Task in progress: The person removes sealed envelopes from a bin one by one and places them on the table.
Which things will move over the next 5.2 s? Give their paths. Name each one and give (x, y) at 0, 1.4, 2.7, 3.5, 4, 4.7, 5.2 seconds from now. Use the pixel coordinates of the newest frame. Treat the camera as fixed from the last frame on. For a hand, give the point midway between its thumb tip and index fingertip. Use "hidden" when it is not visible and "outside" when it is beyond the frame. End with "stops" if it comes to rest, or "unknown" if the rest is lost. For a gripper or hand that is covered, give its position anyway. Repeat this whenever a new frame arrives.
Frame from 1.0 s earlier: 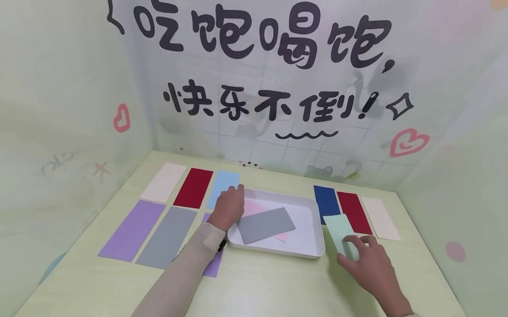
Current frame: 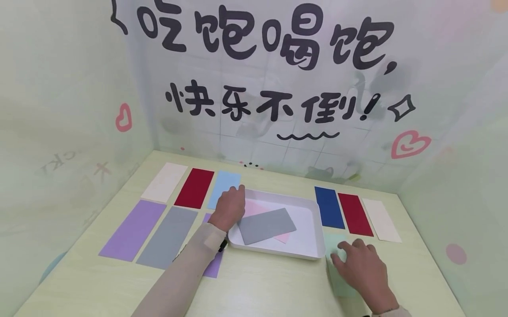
gray envelope: (267, 225) (264, 227) (278, 222) (314, 219) (352, 242) (370, 263) (371, 264)
right hand: (328, 253) (259, 231) (269, 229) (307, 227) (340, 242) (354, 258) (353, 253)

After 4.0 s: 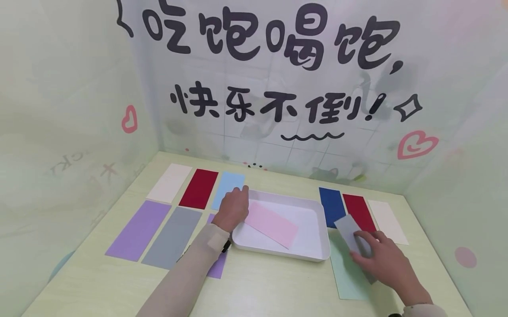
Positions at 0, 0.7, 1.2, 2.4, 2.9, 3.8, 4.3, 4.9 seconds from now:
gray envelope: (357, 244) (376, 266) stops
pink envelope: (270, 224) (270, 224) (270, 224) (269, 223) (269, 223) (279, 215) (307, 214) (344, 221)
right hand: (345, 243) (359, 260) (358, 255) (265, 223) (262, 229) (273, 223) (301, 224) (338, 232)

